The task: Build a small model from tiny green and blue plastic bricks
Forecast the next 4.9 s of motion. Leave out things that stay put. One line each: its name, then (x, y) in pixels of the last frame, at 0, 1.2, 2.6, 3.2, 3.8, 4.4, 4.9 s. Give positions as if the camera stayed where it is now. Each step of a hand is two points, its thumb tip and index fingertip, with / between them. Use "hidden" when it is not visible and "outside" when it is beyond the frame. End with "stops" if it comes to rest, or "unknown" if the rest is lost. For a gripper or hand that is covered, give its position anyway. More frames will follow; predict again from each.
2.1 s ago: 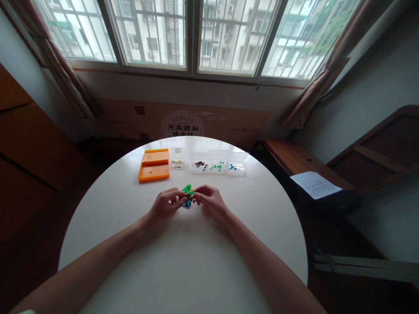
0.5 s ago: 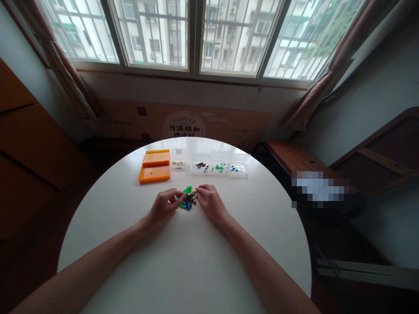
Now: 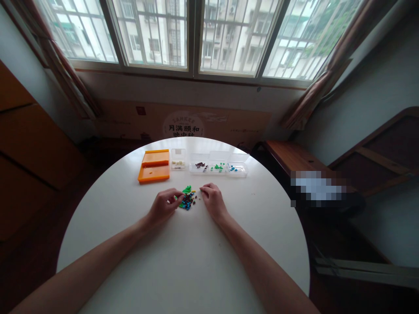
right hand: (204, 191)/(197, 190) (188, 203)/(189, 201) stops

